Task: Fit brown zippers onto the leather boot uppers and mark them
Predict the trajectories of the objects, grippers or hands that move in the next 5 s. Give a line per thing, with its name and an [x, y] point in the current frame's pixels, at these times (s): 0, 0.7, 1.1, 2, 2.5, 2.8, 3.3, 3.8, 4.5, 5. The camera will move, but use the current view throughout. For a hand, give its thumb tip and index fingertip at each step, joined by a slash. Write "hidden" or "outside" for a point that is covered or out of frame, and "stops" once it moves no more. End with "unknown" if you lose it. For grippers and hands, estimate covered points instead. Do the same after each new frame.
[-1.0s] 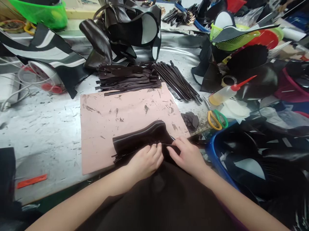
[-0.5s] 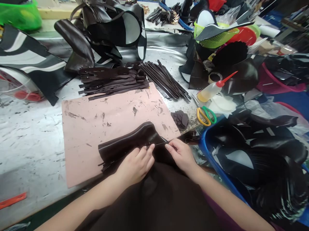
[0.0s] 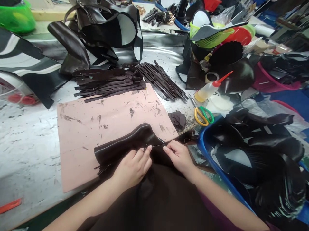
thin marking pen: hidden hidden hidden [139, 156] [138, 162] [137, 164] [137, 164] [137, 164] [141, 161] [141, 160]
left hand: [145, 164]/[147, 158] [142, 166]/[150, 157] [141, 167]/[148, 158] [122, 179]/[125, 168] [123, 178]/[123, 164] stops
right hand: [165, 147]/[168, 154] [157, 105]/[158, 105] [148, 98]/[147, 94] [128, 156]/[127, 156] [128, 163]/[127, 167] [127, 163]/[126, 168] [127, 164]/[128, 169] [128, 164]/[128, 169] [130, 162]/[130, 166] [131, 160]/[131, 165]

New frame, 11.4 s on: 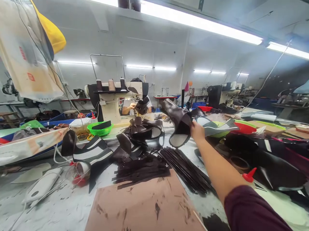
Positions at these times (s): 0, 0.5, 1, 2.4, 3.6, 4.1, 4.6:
brown leather boot upper with zipper: [179, 123] [179, 134] stops
brown zipper: hidden hidden [137, 166] outside outside outside outside
left hand: [134, 209]/[136, 197] [139, 215]/[140, 209] outside [148, 209]/[148, 190] outside outside unknown
right hand: [189, 123]/[187, 125] [170, 139]/[169, 136] [140, 163]/[139, 164] [170, 217]/[158, 198] outside outside outside

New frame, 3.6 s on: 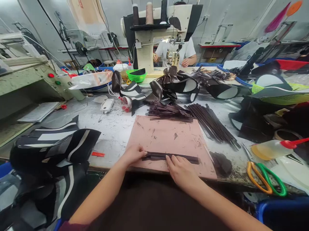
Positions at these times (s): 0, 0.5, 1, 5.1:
brown leather boot upper with buckle: [60, 146] [60, 146] [48, 148] [166, 133]
brown zipper: [170, 157] [173, 161] [165, 163] [167, 158]
left hand: [145, 153]/[141, 156] [125, 149]/[127, 153] [15, 126]/[24, 126] [149, 165]/[151, 160]
right hand: [171, 166]/[167, 157] [174, 168]/[171, 162] [173, 164]/[169, 158] unknown

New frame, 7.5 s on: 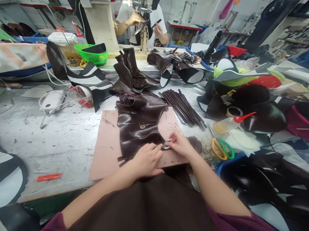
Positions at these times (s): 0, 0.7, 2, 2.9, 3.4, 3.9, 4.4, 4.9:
brown zipper: [144, 153] [144, 152] [145, 152] [141, 152] [143, 151] [140, 156] [141, 163] [140, 166]
yellow and green handled scissors: [220, 146] [216, 140] [179, 171] [210, 170] [217, 152] [217, 144] stops
left hand: [162, 172]/[159, 154] [165, 165]/[163, 148] [163, 168]/[163, 148] [164, 163]/[163, 147] [162, 159]/[165, 146] [164, 150]/[163, 148] [165, 160]/[167, 160] [167, 167]/[167, 160]
right hand: [166, 144]/[170, 140] [216, 146]/[214, 140] [169, 164]/[169, 167] [204, 163]/[205, 157] [218, 152]/[223, 147] [167, 148]/[165, 149] [168, 159]/[168, 160] [189, 159]/[186, 165]

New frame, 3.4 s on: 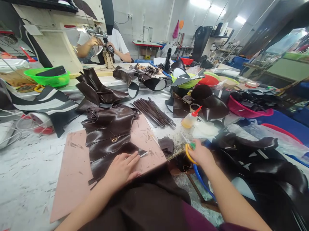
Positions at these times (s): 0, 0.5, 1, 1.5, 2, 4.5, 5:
brown leather boot upper with buckle: [109, 138] [112, 141] [113, 146] [111, 147] [111, 148] [113, 163] [98, 174]
brown zipper: [117, 169] [114, 175] [113, 183] [111, 187] [112, 185] [88, 159] [81, 169]
yellow and green handled scissors: [190, 149] [188, 141] [188, 141] [188, 141] [188, 141] [188, 141] hidden
left hand: [139, 171]/[140, 157] [139, 161]/[138, 159] [138, 171]/[141, 171] [140, 179]/[139, 171] [82, 176]/[76, 191] [70, 168]/[69, 164] [75, 168]/[76, 164]
right hand: [188, 149]/[192, 143] [141, 158]/[140, 160] [142, 170]/[141, 170] [158, 163]/[159, 170] [151, 132]/[152, 134] [149, 148]/[150, 146] [106, 184]/[94, 199]

